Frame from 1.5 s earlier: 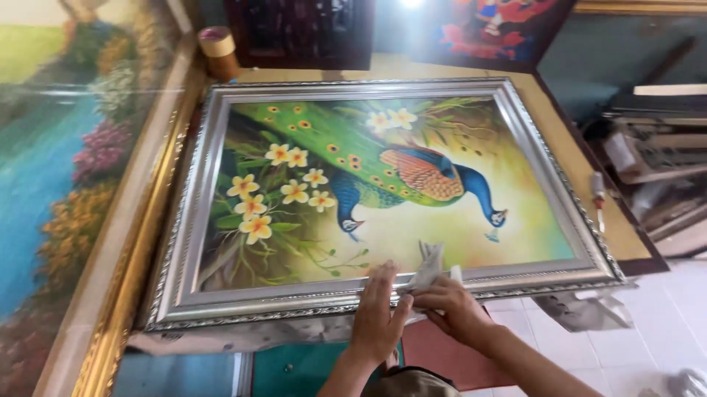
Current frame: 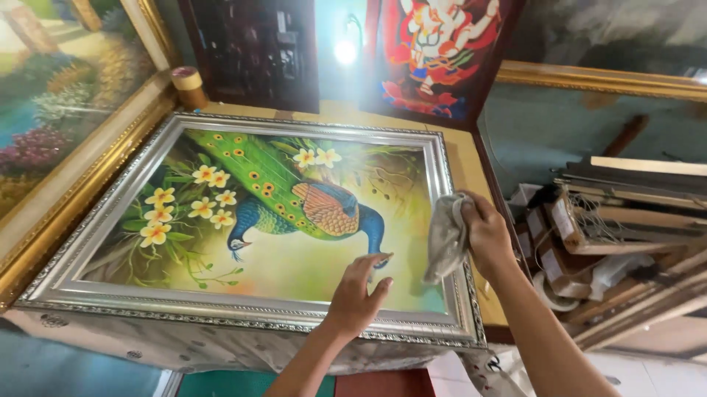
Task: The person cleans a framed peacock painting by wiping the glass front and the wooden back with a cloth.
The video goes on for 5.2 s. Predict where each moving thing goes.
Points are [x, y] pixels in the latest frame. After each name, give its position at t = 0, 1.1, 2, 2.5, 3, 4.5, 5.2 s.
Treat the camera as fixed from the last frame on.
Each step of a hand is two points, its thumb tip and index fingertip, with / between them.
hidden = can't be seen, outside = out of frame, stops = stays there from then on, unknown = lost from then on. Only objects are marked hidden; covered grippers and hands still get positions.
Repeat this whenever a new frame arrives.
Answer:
grey-white cleaning cloth: [446, 235] [195, 122] [285, 131] [322, 133] [383, 120] [475, 228] [425, 377]
left hand: [388, 278]/[389, 256] [172, 128]/[163, 125] [177, 127]/[168, 124] [279, 120]/[273, 109] [373, 138]/[367, 127] [429, 266]/[417, 237] [449, 346]/[453, 368]
right hand: [468, 204]/[457, 194] [194, 126]/[197, 115] [281, 121]/[285, 121] [326, 121]/[330, 120] [373, 129]/[372, 125] [475, 224]/[475, 214] [493, 331]/[489, 305]

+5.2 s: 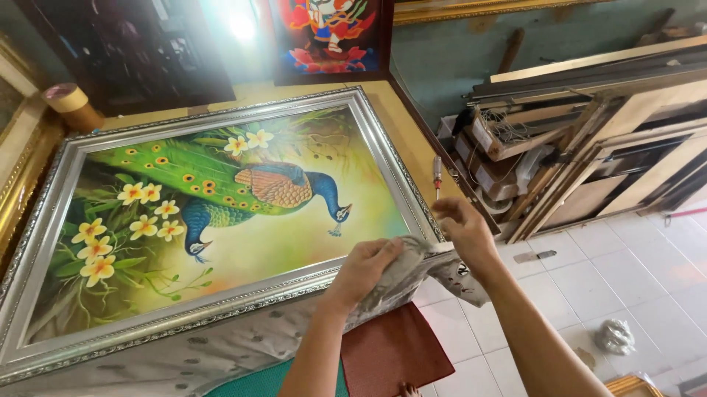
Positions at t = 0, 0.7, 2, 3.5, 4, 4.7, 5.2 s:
silver-framed peacock painting: [226, 204] [226, 204] [241, 188] [191, 11] [196, 11] [192, 17] [212, 19]
grey-white cleaning cloth: [395, 273] [411, 244] [236, 271] outside outside outside outside
left hand: [406, 241]/[415, 259] [367, 263]/[363, 258] [199, 315]/[200, 297] outside outside outside outside
right hand: [438, 224]/[430, 208] [382, 296]/[380, 258] [235, 301]/[221, 297] outside outside outside outside

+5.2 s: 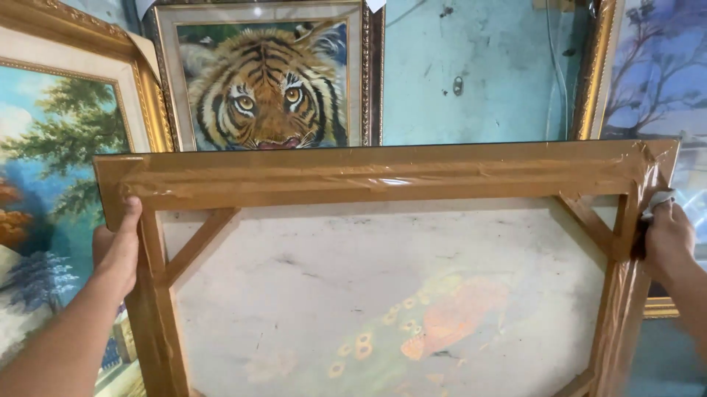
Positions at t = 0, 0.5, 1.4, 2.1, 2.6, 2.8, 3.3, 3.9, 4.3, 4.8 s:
silver-framed peacock painting: [392, 309] [395, 380] [403, 375] outside outside outside outside outside outside outside
grey-white cleaning cloth: [658, 204] [689, 247] outside outside outside outside outside outside outside outside
left hand: [134, 197]/[122, 231] [97, 254]/[82, 297] outside outside outside outside outside outside outside outside
right hand: [667, 200]/[648, 213] [696, 248]/[678, 259] outside outside outside outside outside outside outside outside

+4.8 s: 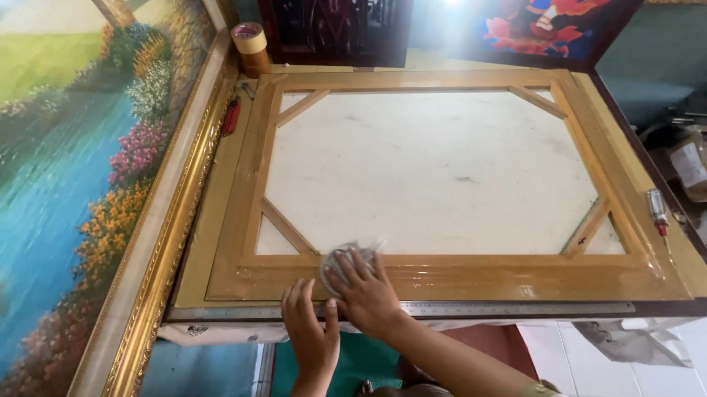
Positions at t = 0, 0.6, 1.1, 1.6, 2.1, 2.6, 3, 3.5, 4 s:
grey-white cleaning cloth: [346, 265] [468, 285] [528, 299] [444, 280] [687, 289] [691, 263] [653, 222] [637, 242] [624, 240]
left hand: [330, 301]/[313, 281] [368, 315]/[345, 281] [355, 327]/[338, 292] [431, 315]/[418, 279] [516, 307]/[496, 270] [566, 285]/[528, 249] [562, 280]/[527, 251] [607, 270]/[587, 249] [616, 281]/[602, 244]
right hand: [332, 301]/[327, 265] [431, 299]/[452, 264] [490, 314]/[499, 283] [408, 318]/[416, 277] [633, 280]/[662, 265] [650, 272]/[657, 247] [624, 229]/[627, 205] [629, 246]/[617, 250] [624, 250]/[621, 247]

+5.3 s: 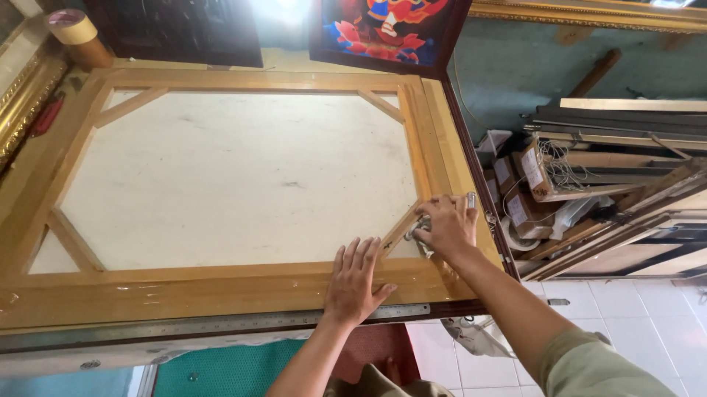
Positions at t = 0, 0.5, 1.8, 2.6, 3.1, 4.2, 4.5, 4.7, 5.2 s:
grey-white cleaning cloth: [422, 232] [417, 233] [375, 267] [439, 176] [429, 92] [429, 106] [411, 58] [401, 60] [381, 90]
left hand: [393, 287]/[380, 242] [393, 287]/[379, 242] [373, 276]/[362, 238] [444, 232]/[434, 210] [448, 161]/[431, 148] [437, 143]/[422, 117] stops
right hand: [416, 232]/[420, 221] [414, 232]/[417, 232] [371, 316]/[380, 277] [419, 210]/[429, 181] [418, 117]/[421, 103] [433, 122]/[419, 111] [411, 73]/[406, 67] [405, 76]/[396, 70] [387, 96]/[383, 94]

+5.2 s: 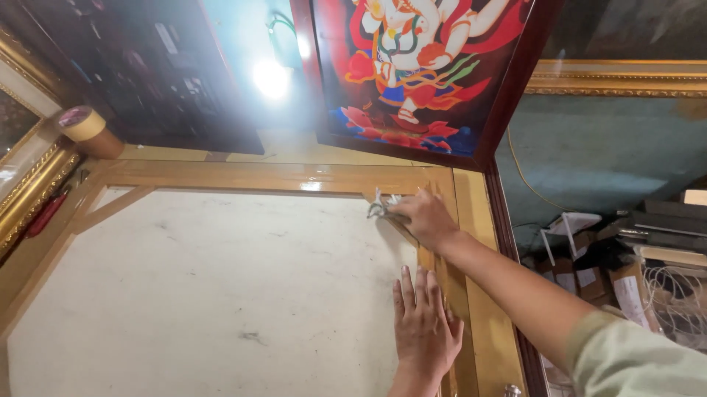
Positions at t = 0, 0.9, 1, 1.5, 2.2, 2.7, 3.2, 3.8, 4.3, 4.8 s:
grey-white cleaning cloth: [383, 206] [371, 222] [336, 275] [277, 279] outside [192, 227] [291, 201] [40, 244] [273, 208] [146, 188]
left hand: [449, 308]/[429, 271] [408, 358]/[398, 344] [361, 385]/[354, 372] outside outside [25, 347]/[53, 326] outside outside outside/[9, 281] [6, 267]/[11, 253]
right hand: [390, 215]/[386, 210] [379, 245]/[377, 235] [354, 302]/[352, 295] [298, 309]/[285, 301] [128, 378]/[124, 355] [213, 241]/[217, 245] [289, 210]/[299, 200] [27, 262]/[51, 261] [262, 233]/[276, 228] [144, 197]/[155, 203]

